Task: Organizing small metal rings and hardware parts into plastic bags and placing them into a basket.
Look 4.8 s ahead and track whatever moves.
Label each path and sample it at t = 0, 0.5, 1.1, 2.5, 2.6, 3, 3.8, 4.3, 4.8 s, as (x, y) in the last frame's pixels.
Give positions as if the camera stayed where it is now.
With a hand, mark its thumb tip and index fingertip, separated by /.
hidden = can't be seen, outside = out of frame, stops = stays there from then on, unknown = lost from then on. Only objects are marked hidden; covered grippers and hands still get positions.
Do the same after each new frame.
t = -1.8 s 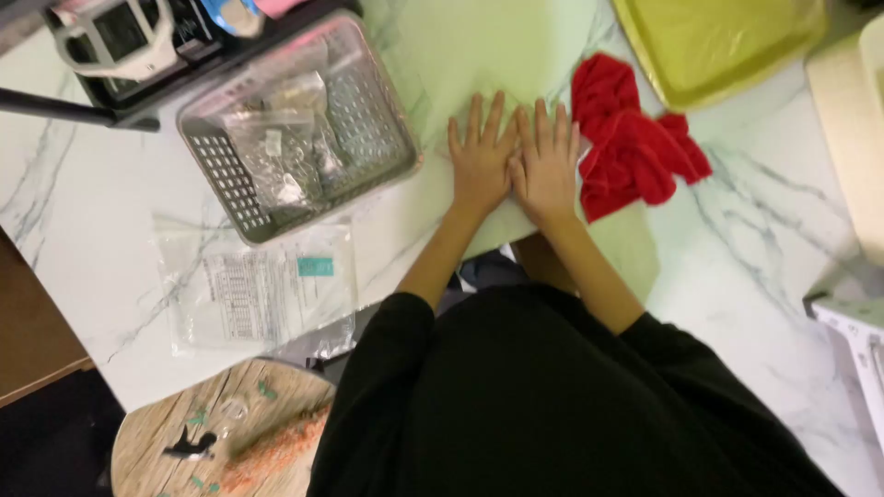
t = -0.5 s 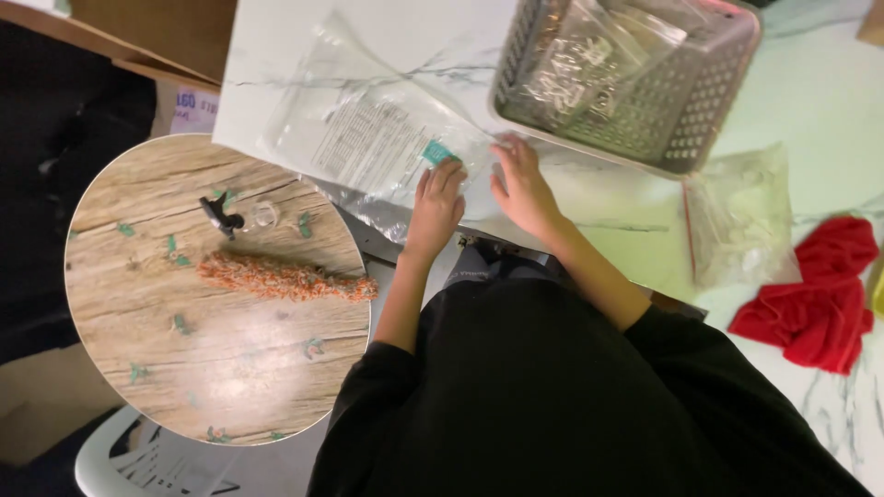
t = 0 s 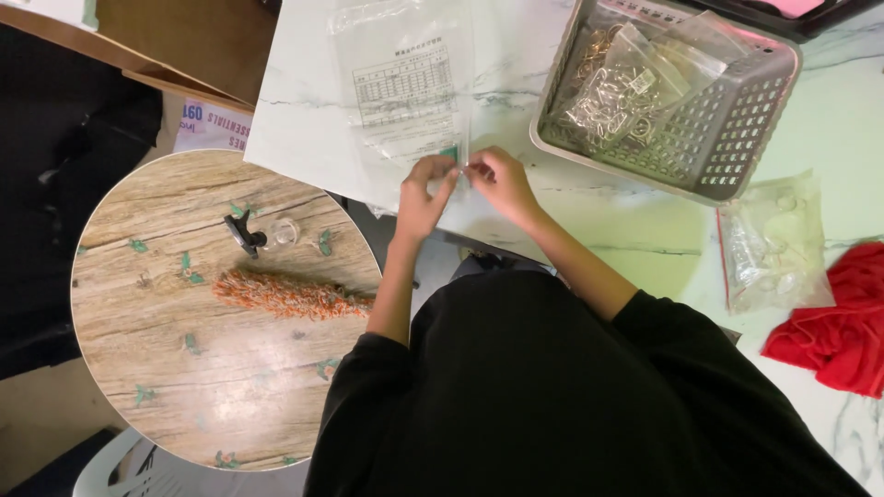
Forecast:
large clear zip bag with teal label: (405, 99) (390, 81) (372, 68) (408, 73) (411, 70) (421, 100) (458, 88) (465, 76) (465, 76)
small bag of silver hardware: (622, 97) (622, 97) (622, 97) (622, 97) (622, 97) (622, 97) (607, 96) (619, 95) (641, 181)
left hand: (458, 179)/(454, 164) (446, 123)/(444, 120) (453, 180)/(450, 154) (461, 128)/(450, 107) (455, 117)/(452, 104) (461, 153)/(459, 144) (518, 133)/(523, 114) (602, 78)/(604, 42) (626, 165)/(634, 161)
right hand: (466, 170)/(469, 161) (438, 194)/(448, 182) (458, 166)/(455, 163) (462, 70)/(464, 53) (464, 69)/(464, 52) outside (616, 145)/(587, 72) (652, 75)/(662, 78) (673, 171)/(686, 167)

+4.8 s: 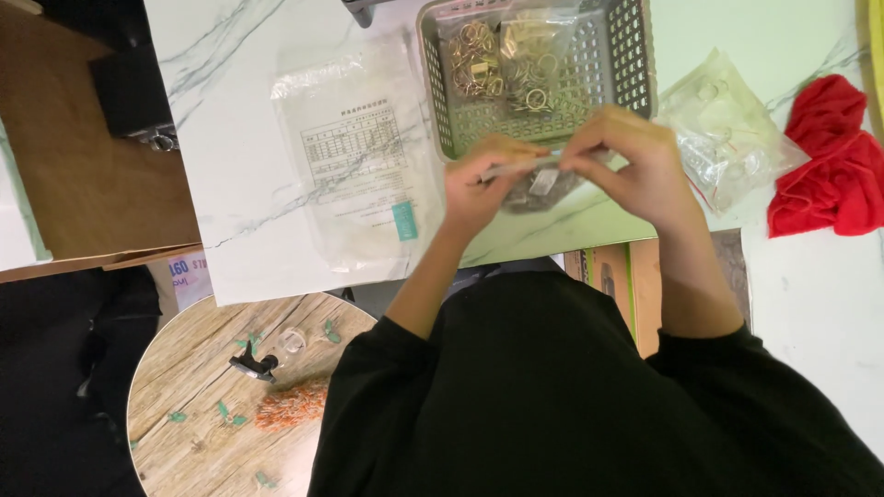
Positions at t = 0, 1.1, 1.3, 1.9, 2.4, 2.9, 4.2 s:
small bag of silver hardware: (539, 184) (543, 206) (532, 203) (546, 201) (530, 187) (465, 219) (440, 219)
left hand: (526, 168)/(530, 163) (528, 195)/(524, 193) (524, 189)/(518, 183) (536, 217)/(525, 186) (461, 189)/(443, 175) (431, 205)/(424, 204) (396, 226)/(386, 206)
right hand: (563, 159)/(572, 151) (563, 189)/(579, 180) (544, 225)/(547, 202) (537, 224)/(551, 187) (530, 218)/(551, 166) (482, 220)/(473, 177) (455, 199)/(449, 178)

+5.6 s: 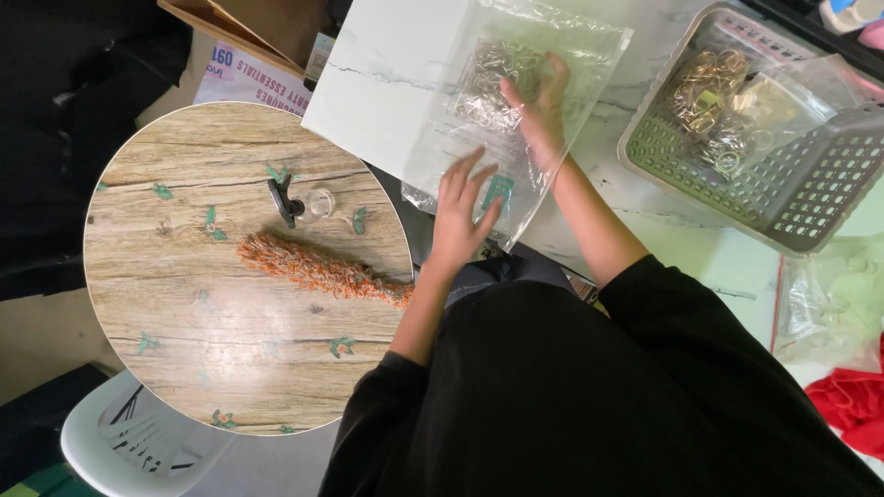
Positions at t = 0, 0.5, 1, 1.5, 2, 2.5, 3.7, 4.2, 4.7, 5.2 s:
large clear zip bag with teal label: (511, 117) (522, 112) (509, 96) (502, 99) (502, 102) (504, 100) (519, 102) (525, 81) (546, 98) (546, 98)
small bag of silver hardware: (497, 83) (491, 81) (476, 66) (470, 49) (463, 44) (467, 35) (497, 28) stops
small bag of bright gold pieces: (776, 99) (776, 99) (776, 99) (776, 99) (776, 99) (776, 99) (776, 99) (776, 99) (781, 108) (797, 114)
left hand: (504, 200)/(499, 166) (555, 197)/(547, 134) (563, 227)/(568, 152) (549, 223)/(552, 158) (517, 156)/(478, 113) (547, 181)/(515, 116) (530, 51)/outside (665, 82)/(671, 11) (755, 131)/(770, 93) (775, 113)/(794, 79)
right hand: (500, 83)/(551, 49) (510, 110)/(514, 76) (479, 109)/(502, 30) (463, 77)/(506, 15) (473, 136)/(456, 97) (462, 108)/(441, 77) (552, 132)/(544, 137) (729, 124)/(730, 113) (783, 149)/(793, 151) (839, 127)/(841, 119)

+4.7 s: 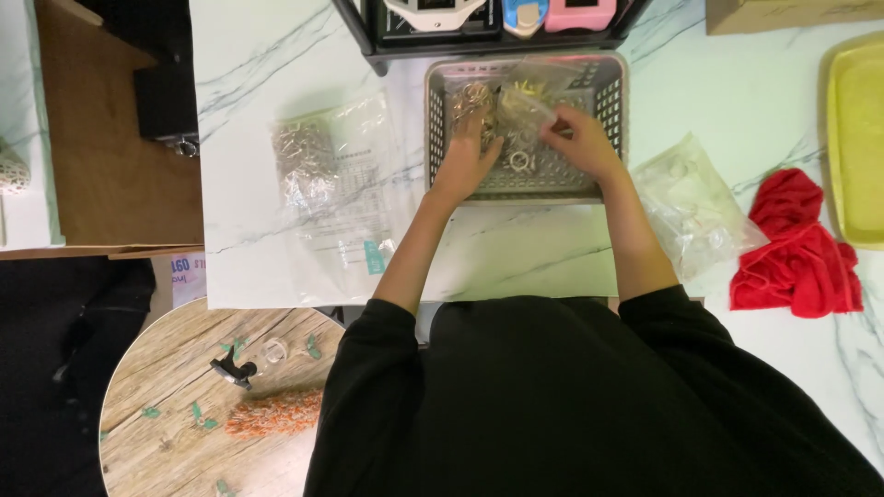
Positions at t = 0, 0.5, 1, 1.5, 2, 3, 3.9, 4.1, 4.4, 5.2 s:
small bag of bronze rings and clasps: (474, 108) (474, 108) (474, 108) (474, 108) (474, 108) (496, 108) (479, 235) (471, 244) (464, 256) (459, 254)
small bag of bright gold pieces: (528, 102) (531, 105) (529, 102) (511, 168) (469, 231) (574, 116) (561, 108) stops
left hand: (500, 139)/(492, 110) (513, 115)/(506, 89) (516, 99)/(495, 60) (490, 146)/(487, 142) (455, 241)/(448, 238) (511, 108)/(457, 86) (467, 246)/(455, 244) (459, 257)/(453, 251) (457, 259)/(455, 257) (444, 252)/(435, 258)
right hand: (547, 128)/(558, 124) (566, 95)/(562, 90) (554, 80)/(558, 75) (540, 144)/(534, 120) (489, 226)/(477, 220) (602, 87)/(611, 59) (491, 224)/(499, 213) (494, 239)/(494, 230) (479, 252)/(481, 244) (457, 235)/(466, 232)

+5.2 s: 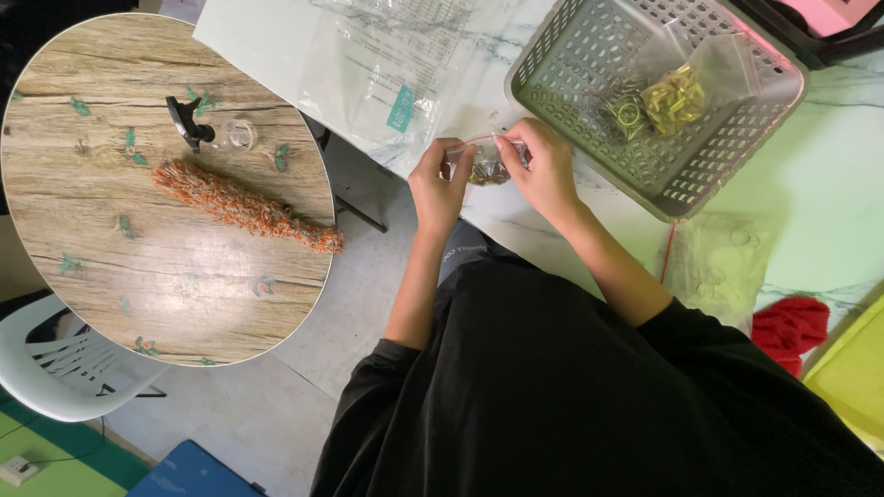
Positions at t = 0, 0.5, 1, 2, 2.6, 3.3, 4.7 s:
large clear zip bag with teal label: (396, 62) (396, 62) (396, 62) (401, 10) outside outside (413, 19)
small bag of bronze rings and clasps: (485, 162) (479, 167) (486, 156) (489, 136) (456, 51) (379, 7) (372, 3)
left hand: (472, 148)/(459, 148) (466, 152)/(448, 137) (477, 183)/(466, 143) (437, 69)/(443, 43) (394, 71)/(394, 38) (413, 95)/(416, 69) outside
right hand: (499, 139)/(509, 142) (486, 185)/(479, 164) (474, 181)/(490, 133) (485, 128)/(502, 126) (457, 40)/(469, 43) (375, 4)/(400, 4) (397, 40)/outside

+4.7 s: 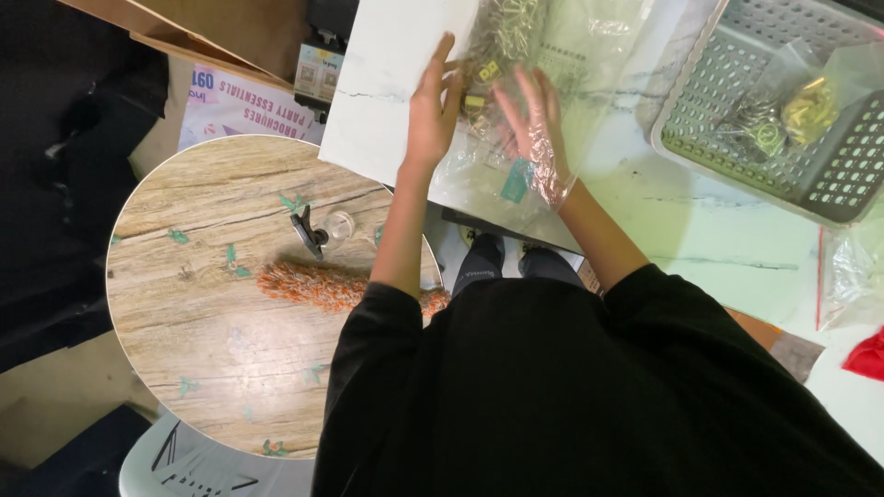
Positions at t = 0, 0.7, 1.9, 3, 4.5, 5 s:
large clear zip bag with teal label: (532, 104) (534, 109) (531, 100) (535, 93) (558, 84) (584, 71)
small bag of bronze rings and clasps: (482, 94) (484, 97) (485, 79) stops
small bag of bright gold pieces: (818, 104) (818, 104) (818, 104) (818, 104) (818, 104) (879, 77)
left hand: (459, 77)/(446, 34) (471, 108)/(456, 102) (535, 93)/(517, 32) (534, 166)/(503, 121) (624, 143)/(625, 98) (782, 111)/(784, 85)
right hand: (498, 118)/(505, 78) (519, 116)/(521, 87) (525, 104)/(514, 102) (517, 133)/(508, 88) (576, 92)/(547, 74) (821, 102)/(833, 83)

